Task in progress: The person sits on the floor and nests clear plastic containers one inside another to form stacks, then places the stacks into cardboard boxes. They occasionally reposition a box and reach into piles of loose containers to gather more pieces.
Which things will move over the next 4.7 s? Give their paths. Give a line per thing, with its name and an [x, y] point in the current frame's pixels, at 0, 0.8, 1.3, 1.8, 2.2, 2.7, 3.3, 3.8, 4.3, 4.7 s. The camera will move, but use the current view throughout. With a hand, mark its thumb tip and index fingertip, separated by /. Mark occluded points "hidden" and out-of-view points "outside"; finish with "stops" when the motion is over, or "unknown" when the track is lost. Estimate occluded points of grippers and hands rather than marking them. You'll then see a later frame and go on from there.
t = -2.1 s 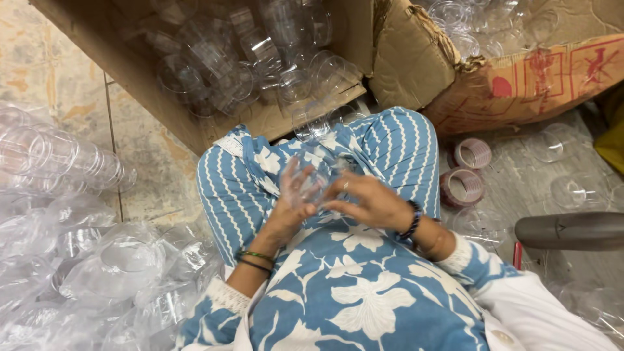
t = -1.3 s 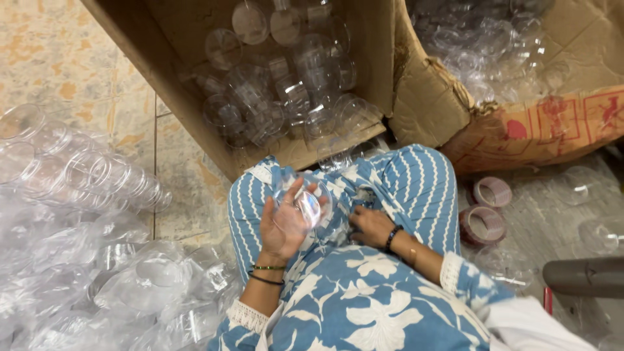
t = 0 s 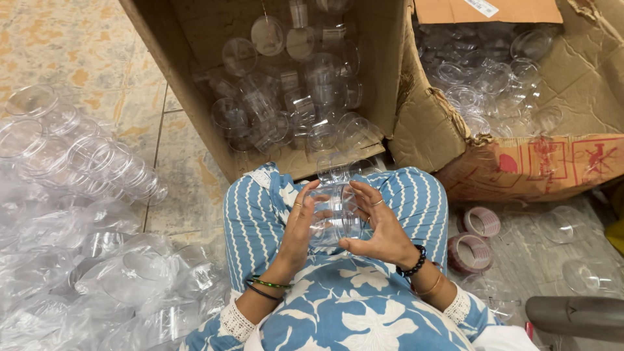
clear plastic container: [327, 213] [322, 215] [306, 189] [224, 161] [71, 140] [94, 151] [90, 148] [90, 148] [92, 153] [97, 152]
clear plastic lid: [349, 212] [341, 213] [321, 187] [233, 152] [66, 133] [87, 145] [83, 144] [83, 144] [85, 148] [91, 148]
stack of clear containers: [119, 172] [119, 172] [119, 172] [119, 172] [119, 172] [119, 172] [112, 158] [109, 157] [114, 162] [117, 162]
left hand: [306, 200]/[317, 184] [318, 209]/[309, 183] [315, 198]/[301, 169] [243, 172]/[213, 160] [100, 129]/[38, 136] [128, 144]/[62, 164] [142, 150]/[81, 173] [141, 149]/[93, 170] [145, 153]/[87, 176] [141, 156]/[84, 184]
right hand: [344, 245]/[354, 182] [336, 249]/[339, 183] [332, 227]/[332, 182] [305, 210]/[307, 164] [308, 199]/[312, 164] [302, 199]/[303, 171] [304, 200]/[304, 174] [305, 185]/[305, 169] [301, 182]/[302, 173] [300, 180]/[299, 172]

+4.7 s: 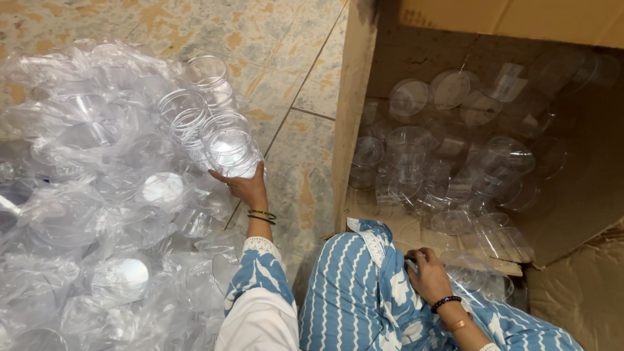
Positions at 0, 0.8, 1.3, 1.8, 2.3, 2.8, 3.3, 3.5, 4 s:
clear plastic container: [231, 149] [232, 147] [237, 139] [234, 137] [229, 139] stops
clear plastic lid: [229, 145] [231, 143] [236, 134] [232, 132] [227, 135] stops
left hand: [263, 162]/[206, 170] [262, 147]/[202, 162] [264, 145]/[211, 150] [259, 132]/[207, 142] [278, 189]/[236, 194] [270, 164]/[222, 171] [266, 168]/[221, 174] [265, 169]/[219, 174] [293, 193]/[257, 195]

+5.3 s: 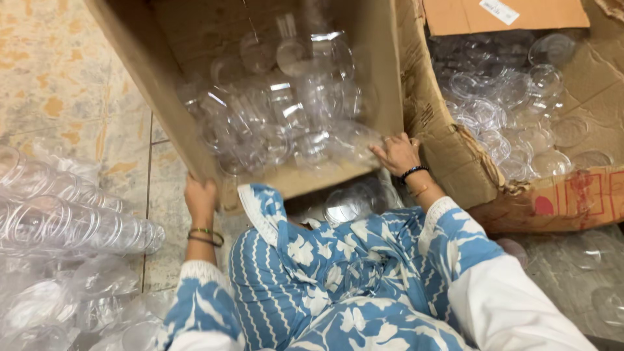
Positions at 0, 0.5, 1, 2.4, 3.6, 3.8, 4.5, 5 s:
open brown cardboard box: [268, 98] [259, 68] [283, 78] [312, 118] stops
clear plastic container: hidden hidden hidden [315, 253] [289, 251] [312, 257] [320, 268] [337, 302]
clear plastic lid: hidden hidden hidden hidden [370, 276] [384, 239] [358, 274] [366, 310]
left hand: [211, 173]/[196, 164] [190, 120]/[187, 114] [199, 124]/[197, 112] [320, 271]/[302, 232] [253, 251]/[282, 224] [288, 257]/[295, 222] [282, 261]/[306, 237] [303, 295]/[316, 259]
right hand: [370, 149]/[382, 141] [361, 110]/[365, 93] [378, 149]/[387, 143] [350, 267]/[348, 266] [372, 279]/[375, 272] [385, 249]/[394, 243] [360, 295]/[362, 258] [366, 349]/[369, 271]

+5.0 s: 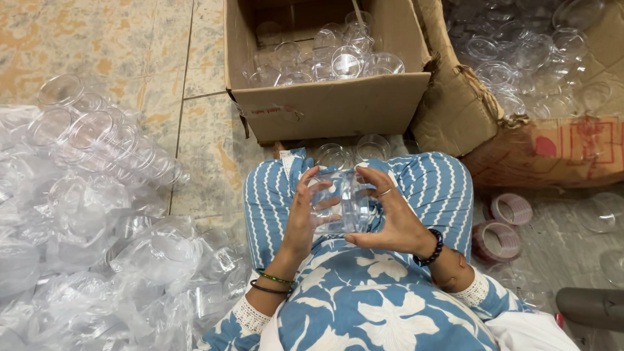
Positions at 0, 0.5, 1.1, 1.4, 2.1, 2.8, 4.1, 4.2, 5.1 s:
clear plastic container: [331, 203] [332, 208] [330, 187] [294, 164] [176, 203] stops
clear plastic lid: [355, 202] [354, 207] [343, 190] [302, 152] [169, 200] stops
clear plastic container: hidden hidden hidden hidden [333, 160] [333, 160] [346, 182] [347, 186] [347, 207]
clear plastic lid: hidden hidden hidden hidden [369, 147] [372, 146] [364, 178] [365, 182] [366, 204]
left hand: [301, 188]/[317, 171] [311, 195]/[323, 175] [319, 182]/[309, 163] [300, 179]/[282, 167] [189, 187]/[200, 193] [310, 153]/[307, 143] [357, 209]/[335, 153] [358, 216]/[340, 159] [360, 236]/[346, 177]
right hand: [353, 239]/[361, 172] [350, 244]/[353, 177] [335, 220]/[339, 160] [328, 202]/[329, 146] [360, 171]/[363, 157] [352, 155]/[356, 150] [357, 207]/[367, 164] [357, 214]/[364, 167] [359, 234]/[364, 189]

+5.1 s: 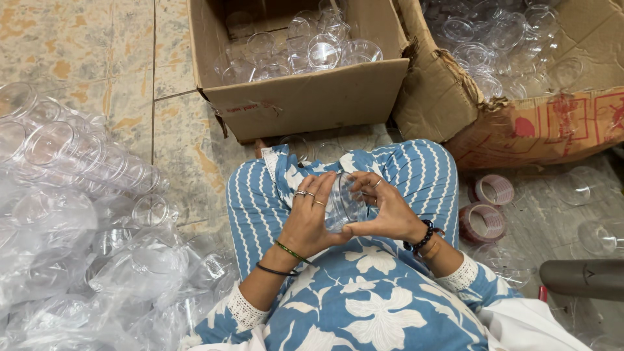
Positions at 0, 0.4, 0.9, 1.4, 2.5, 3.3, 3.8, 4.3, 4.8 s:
clear plastic container: [334, 203] [317, 189] [303, 179] [150, 198] [146, 210] stops
clear plastic lid: [353, 199] [336, 191] [320, 176] [145, 194] [140, 209] stops
clear plastic container: hidden hidden hidden hidden [288, 42] [294, 52] [296, 137] [313, 157] [317, 172]
clear plastic lid: hidden hidden hidden hidden hidden [411, 134] [322, 128] [336, 156] [340, 170]
left hand: [349, 230]/[331, 173] [333, 201]/[311, 161] [305, 178]/[294, 166] [176, 181]/[134, 189] [310, 49]/[299, 31] [309, 52]/[292, 44] [288, 138]/[288, 126] [286, 140]/[305, 131] [286, 156]/[306, 146]
right hand: [348, 229]/[350, 183] [335, 221]/[333, 171] [317, 206]/[315, 159] [317, 181]/[311, 145] [413, 160]/[415, 152] [410, 139]/[407, 136] [320, 165]/[321, 121] [329, 189]/[334, 131] [333, 206]/[340, 156]

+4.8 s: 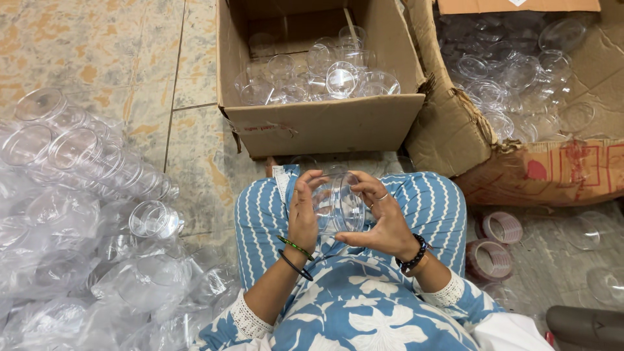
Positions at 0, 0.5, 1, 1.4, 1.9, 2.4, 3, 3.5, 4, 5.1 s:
clear plastic container: [329, 203] [327, 209] [331, 212] [332, 222] [318, 223] [321, 220] [326, 233] [324, 231] [323, 236] [327, 224]
clear plastic lid: [351, 202] [346, 208] [347, 207] [349, 219] [349, 213] [347, 218] [347, 233] [345, 230] [344, 235] [347, 225]
left hand: [299, 184]/[319, 174] [302, 193]/[314, 180] [350, 243]/[321, 183] [350, 250]/[335, 194] [325, 234]/[320, 192] [332, 240]/[322, 195] [340, 259]/[334, 205] [337, 255]/[330, 204] [335, 263]/[332, 206] [333, 239]/[340, 190]
right hand: [341, 238]/[352, 189] [335, 239]/[348, 184] [346, 219]/[350, 187] [346, 222]/[344, 200] [355, 223]/[356, 193] [356, 246]/[354, 197] [352, 267]/[339, 207] [348, 264]/[341, 199] [348, 271]/[338, 209] [349, 259]/[339, 199]

